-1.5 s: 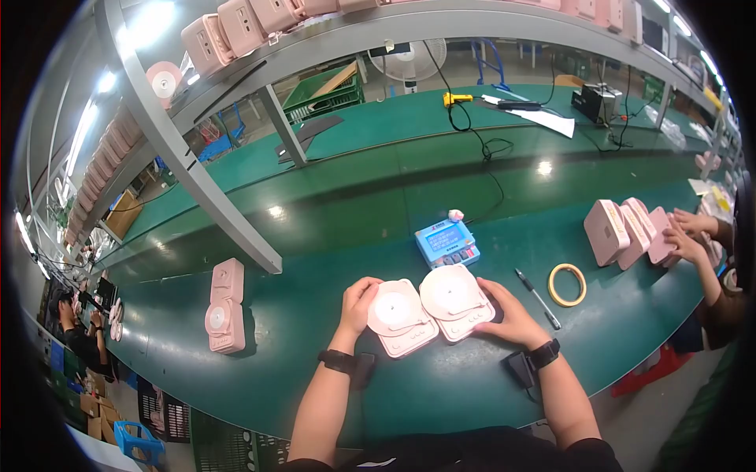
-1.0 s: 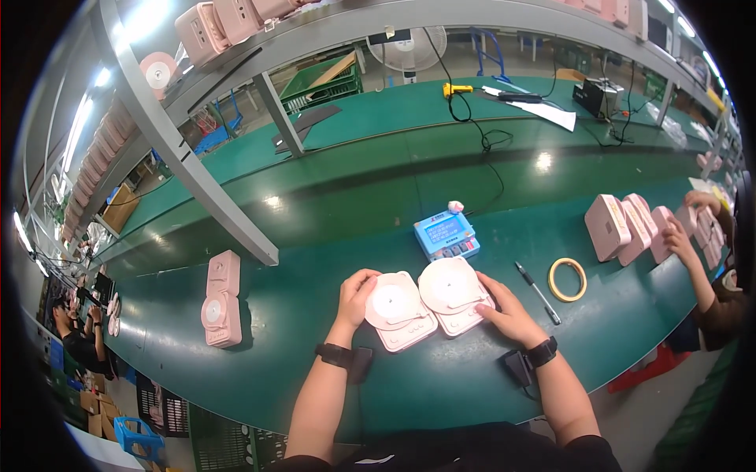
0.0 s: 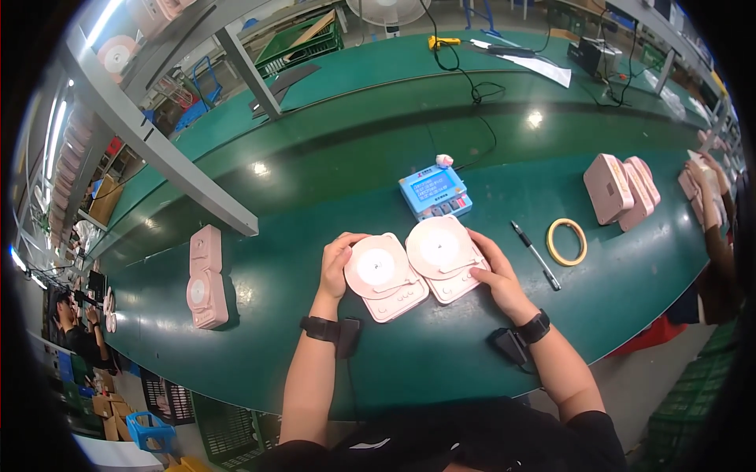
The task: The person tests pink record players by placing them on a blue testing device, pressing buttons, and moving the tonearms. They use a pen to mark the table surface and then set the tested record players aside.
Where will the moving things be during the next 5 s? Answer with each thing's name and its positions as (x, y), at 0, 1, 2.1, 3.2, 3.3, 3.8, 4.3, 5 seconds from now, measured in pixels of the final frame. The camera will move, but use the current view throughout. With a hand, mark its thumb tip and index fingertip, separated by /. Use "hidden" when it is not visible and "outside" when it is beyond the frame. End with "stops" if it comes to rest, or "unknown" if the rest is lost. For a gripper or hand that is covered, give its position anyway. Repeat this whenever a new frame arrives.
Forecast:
pink record player: (385, 276) (384, 275) (382, 275) (389, 271) (389, 269) (378, 259) (359, 246) (347, 245)
pink record player: (446, 257) (445, 257) (441, 254) (438, 250) (441, 249) (442, 246) (446, 241) (464, 245)
left hand: (350, 249)/(369, 240) (350, 249)/(367, 241) (363, 249)/(365, 225) (405, 288)/(358, 220) (404, 286)/(351, 224) (390, 267)/(328, 249) (364, 258)/(314, 241) (341, 254)/(306, 232)
right hand: (472, 273)/(467, 232) (467, 277)/(462, 238) (446, 314)/(442, 295) (435, 301)/(438, 289) (434, 300)/(438, 287) (432, 292)/(436, 281) (430, 276)/(437, 269) (438, 276)/(448, 274)

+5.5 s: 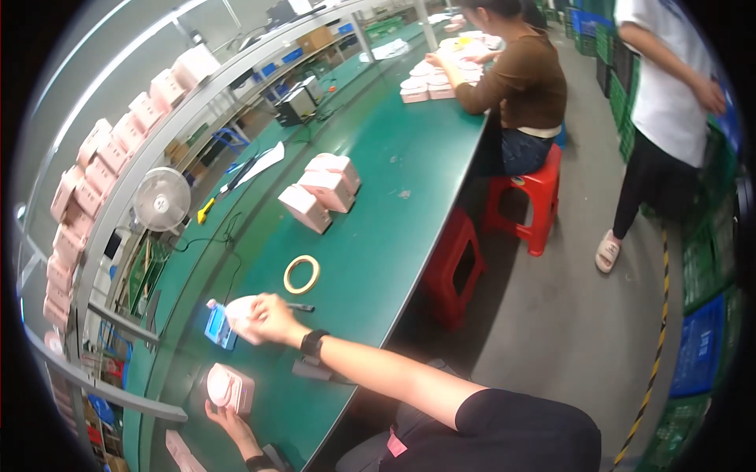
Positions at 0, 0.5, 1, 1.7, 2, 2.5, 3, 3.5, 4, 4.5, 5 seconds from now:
pink record player: (230, 388) (237, 386) (241, 382) (244, 379) (248, 377) (243, 379) (243, 381) (253, 377) (262, 383) (262, 386) (268, 385)
pink record player: (248, 317) (298, 249) (321, 238) (328, 189) (348, 176) (366, 167) (338, 183) (345, 179) stops
left hand: (229, 407)/(206, 398) (236, 403)/(216, 394) (242, 401)/(222, 387) (251, 397)/(230, 381) (255, 395)/(230, 378) (248, 400)/(225, 383) (243, 402)/(231, 386) (249, 388)/(251, 394) (251, 390)/(252, 399) (253, 395)/(258, 399) (262, 403)/(265, 404)
right hand: (250, 323)/(252, 320) (303, 246)/(305, 243) (324, 224)/(324, 225) (315, 201)/(324, 174) (341, 186)/(348, 163) (363, 181)/(374, 163) (322, 187)/(324, 164) (277, 313)/(254, 306) (298, 366)/(277, 368) (306, 390)/(279, 397) (296, 381)/(271, 388)

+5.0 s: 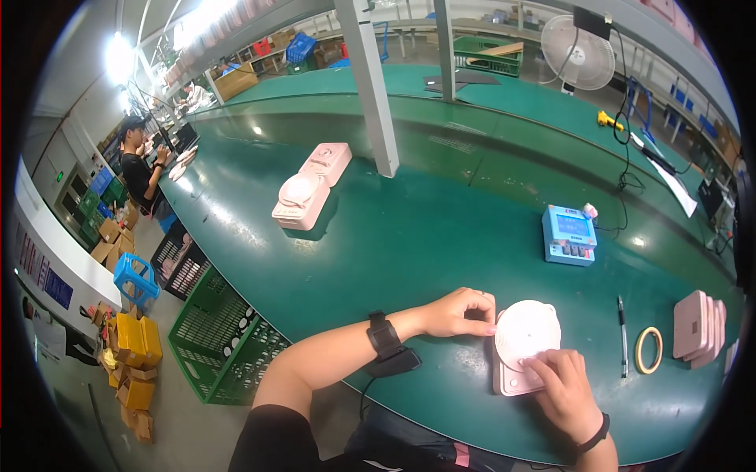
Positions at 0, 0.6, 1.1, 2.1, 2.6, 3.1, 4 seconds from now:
pink record player: (526, 346) (641, 294) (677, 307) (677, 302) (678, 307) (688, 326) (692, 328)
left hand: (491, 334)/(485, 333) (492, 327)/(484, 327) (471, 318)/(462, 320) (466, 320)/(460, 320) (470, 325)/(465, 325) stops
right hand: (541, 387)/(532, 363) (627, 346)/(654, 311) (671, 330)/(687, 311) (666, 322)/(688, 311) (671, 330)/(687, 326) (683, 345)/(696, 349) (619, 339)/(622, 327)

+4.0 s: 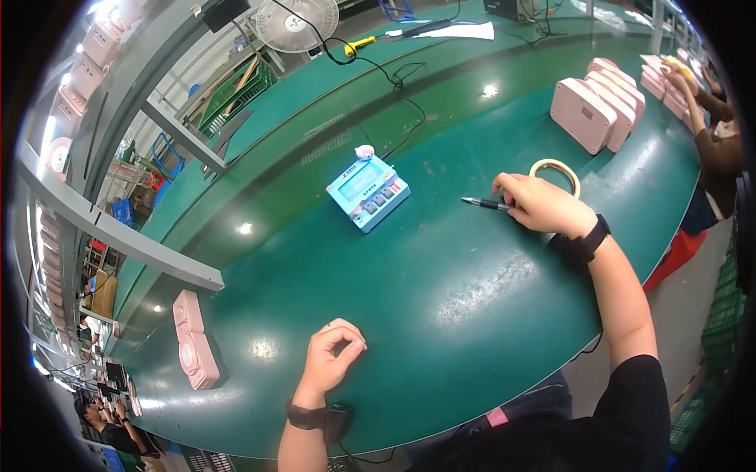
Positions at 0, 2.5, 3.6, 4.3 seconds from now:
right hand: (513, 208)/(504, 196) (487, 228)/(504, 225) (486, 226)/(508, 218) (485, 219)/(505, 215)

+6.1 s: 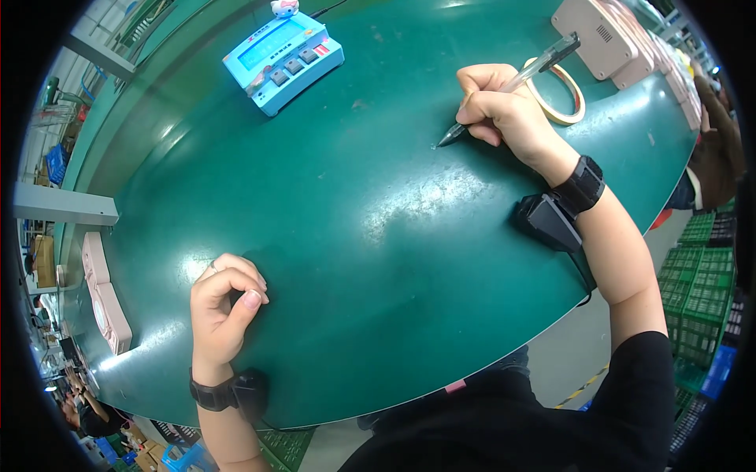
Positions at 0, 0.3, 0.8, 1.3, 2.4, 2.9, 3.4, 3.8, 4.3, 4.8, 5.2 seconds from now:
black and clear pen: (509, 88) (509, 90) (496, 87) (472, 124) (461, 74) stops
right hand: (462, 111)/(499, 107) (461, 116)/(498, 110) (442, 102)/(468, 103) (432, 145)/(460, 100) (445, 157)/(442, 148) (446, 147)/(451, 143) (454, 132)/(457, 129) (446, 144)/(446, 137) (463, 113)/(465, 109) (468, 124)/(465, 116) (475, 124)/(479, 119)

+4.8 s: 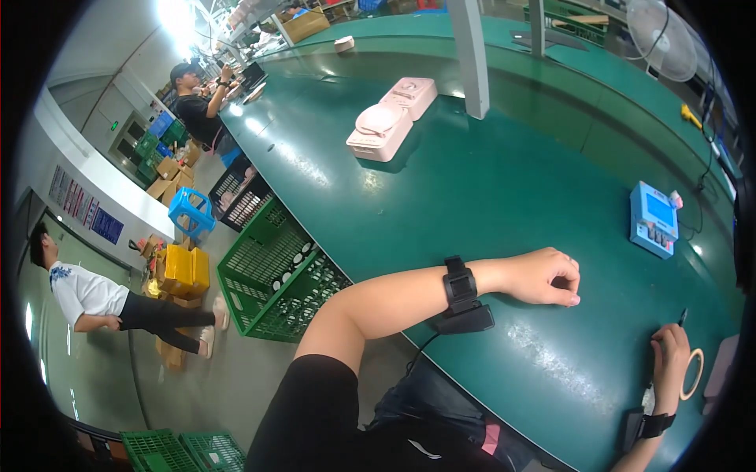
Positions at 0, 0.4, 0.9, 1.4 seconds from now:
left hand: (573, 305)/(561, 301) (581, 304)/(571, 300) (559, 291)/(549, 291) (554, 292)/(546, 292)

